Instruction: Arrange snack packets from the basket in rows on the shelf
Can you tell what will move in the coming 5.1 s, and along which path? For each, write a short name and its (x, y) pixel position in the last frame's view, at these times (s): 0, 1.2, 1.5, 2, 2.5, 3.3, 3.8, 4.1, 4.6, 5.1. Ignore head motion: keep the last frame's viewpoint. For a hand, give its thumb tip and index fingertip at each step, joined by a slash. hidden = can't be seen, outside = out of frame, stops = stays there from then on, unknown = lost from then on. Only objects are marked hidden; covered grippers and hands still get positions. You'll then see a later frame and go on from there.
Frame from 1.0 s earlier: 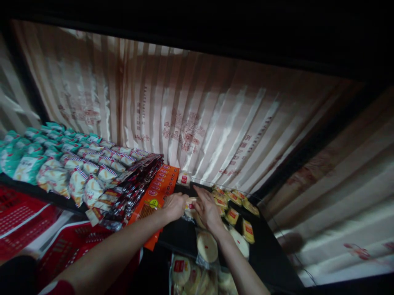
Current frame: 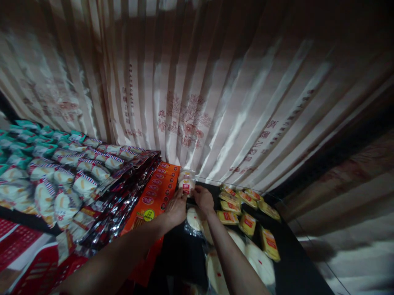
round white cracker packet with red label: (215, 272) (215, 272) (215, 272) (220, 285) (209, 266) (192, 198) (187, 192) stops
round white cracker packet with red label: (194, 220) (194, 220) (194, 220) (194, 220) (194, 220) (194, 220) (194, 220) (194, 220) (194, 220) (196, 230)
left hand: (184, 206)/(187, 193) (185, 207)/(191, 200) (205, 247)/(210, 238) outside/(221, 286) (198, 263)/(204, 249) (186, 217)/(188, 202) (184, 210)/(186, 196) (185, 208)/(186, 195) (186, 215)/(192, 207) (195, 253)/(196, 231)
right hand: (193, 190)/(191, 189) (202, 195)/(200, 190) (224, 232)/(220, 225) outside/(234, 283) (220, 283)/(215, 268) (198, 198)/(196, 196) (193, 193)/(193, 192) (193, 191)/(192, 191) (198, 197)/(198, 191) (208, 247)/(208, 232)

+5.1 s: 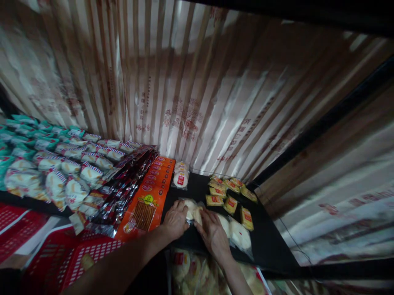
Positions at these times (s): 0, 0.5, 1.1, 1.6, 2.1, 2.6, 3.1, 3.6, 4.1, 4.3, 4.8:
round white cracker packet with red label: (189, 209) (188, 236) (186, 226) (183, 196) (181, 186) (179, 182) (179, 183) stops
round white cracker packet with red label: (199, 216) (199, 216) (199, 216) (199, 216) (199, 216) (199, 216) (199, 216) (205, 230) (187, 245) (188, 240) (183, 211)
left hand: (188, 226)/(189, 210) (184, 246)/(187, 237) (180, 211)/(182, 215) (174, 207)/(179, 194) (176, 203)/(180, 190) (178, 202)/(178, 188) (178, 204)/(181, 190) (191, 232)/(197, 221) (183, 229)/(188, 229) (180, 217)/(184, 216) (175, 222)/(181, 210)
right hand: (198, 222)/(199, 211) (204, 234)/(198, 220) (195, 226)/(192, 225) (190, 196)/(187, 197) (187, 188)/(185, 187) (185, 184)/(186, 182) (188, 187)/(190, 183) (199, 245)/(199, 229) (196, 252)/(187, 236) (197, 235)/(192, 225) (190, 212)/(187, 208)

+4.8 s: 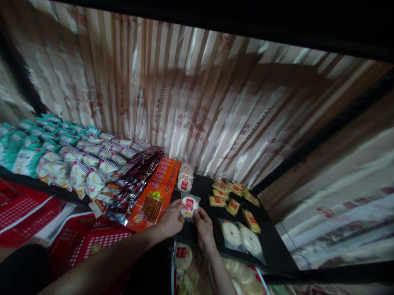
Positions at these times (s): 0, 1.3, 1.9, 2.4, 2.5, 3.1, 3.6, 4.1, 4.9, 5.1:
round white cracker packet with red label: (190, 205) (186, 193) (187, 204) (185, 192) (185, 191) stops
round white cracker packet with red label: (231, 234) (231, 234) (231, 234) (231, 234) (231, 234) (231, 234) (231, 234) (231, 234) (200, 233) (198, 234)
left hand: (181, 216)/(186, 206) (179, 202)/(177, 190) (178, 200)/(187, 192) (179, 205)/(184, 192) (179, 206)/(184, 193) (180, 206)/(183, 193) (180, 204)/(183, 192) (179, 209)/(186, 203) (176, 237)/(186, 232) (176, 236)/(184, 226)
right hand: (195, 208)/(192, 206) (186, 201)/(189, 202) (190, 202)/(193, 196) (188, 190)/(187, 195) (188, 190)/(188, 193) (188, 190)/(191, 188) (190, 190)/(192, 187) (204, 206)/(205, 199) (205, 249)/(201, 234) (209, 239)/(207, 231)

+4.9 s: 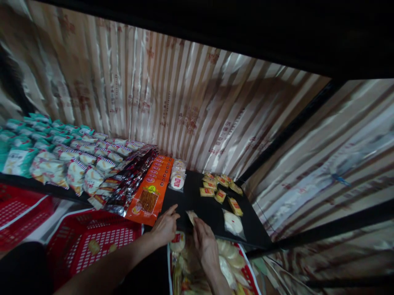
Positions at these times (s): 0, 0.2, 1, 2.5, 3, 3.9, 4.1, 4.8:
round white cracker packet with red label: (193, 218) (190, 219) (181, 207) (177, 186) stops
round white cracker packet with red label: (233, 223) (233, 223) (233, 223) (233, 223) (233, 223) (200, 214) (191, 212) (179, 206)
left hand: (172, 223)/(180, 218) (171, 221)/(178, 214) (174, 207)/(173, 208) (175, 206)/(177, 193) (176, 212)/(180, 203) (178, 221)/(182, 212) (179, 213)/(179, 206) (175, 212)/(172, 213)
right hand: (197, 230)/(193, 219) (200, 221)/(198, 216) (191, 210)/(191, 207) (183, 187)/(185, 184) (202, 202)/(204, 196) (205, 220)/(202, 218) (196, 217)/(194, 216) (186, 208)/(187, 206)

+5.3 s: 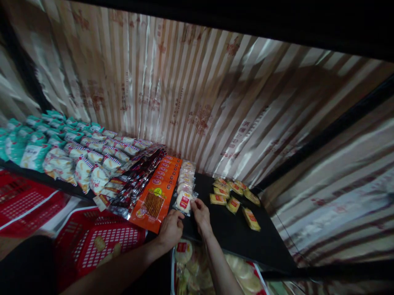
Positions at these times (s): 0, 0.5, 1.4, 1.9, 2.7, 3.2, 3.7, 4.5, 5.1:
round white cracker packet with red label: hidden hidden hidden hidden hidden hidden (229, 274) outside outside
left hand: (177, 223)/(183, 220) (179, 221)/(186, 214) (179, 218)/(184, 203) (179, 219)/(183, 204) (181, 245)/(190, 239) (180, 261)/(188, 256) outside outside outside
right hand: (191, 200)/(190, 200) (190, 198)/(192, 195) (189, 195)/(192, 191) (188, 196)/(192, 191) (207, 266)/(208, 255) (210, 273)/(209, 258) (241, 277)/(240, 261) outside outside

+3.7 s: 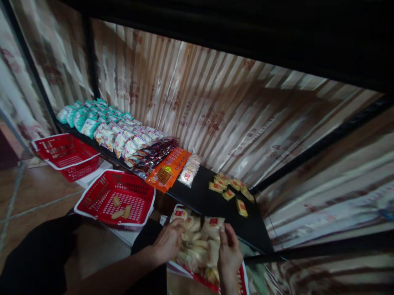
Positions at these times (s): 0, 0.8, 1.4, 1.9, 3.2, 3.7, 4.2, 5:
round white cracker packet with red label: (213, 227) outside outside outside (191, 206) (187, 186) (187, 180) (186, 181)
left hand: (177, 237)/(187, 236) outside/(196, 294) outside outside (184, 209)/(188, 202) (178, 195)/(181, 185) (182, 193)/(186, 184) (184, 217)/(193, 215)
right hand: (222, 229)/(224, 226) outside/(215, 286) outside unknown

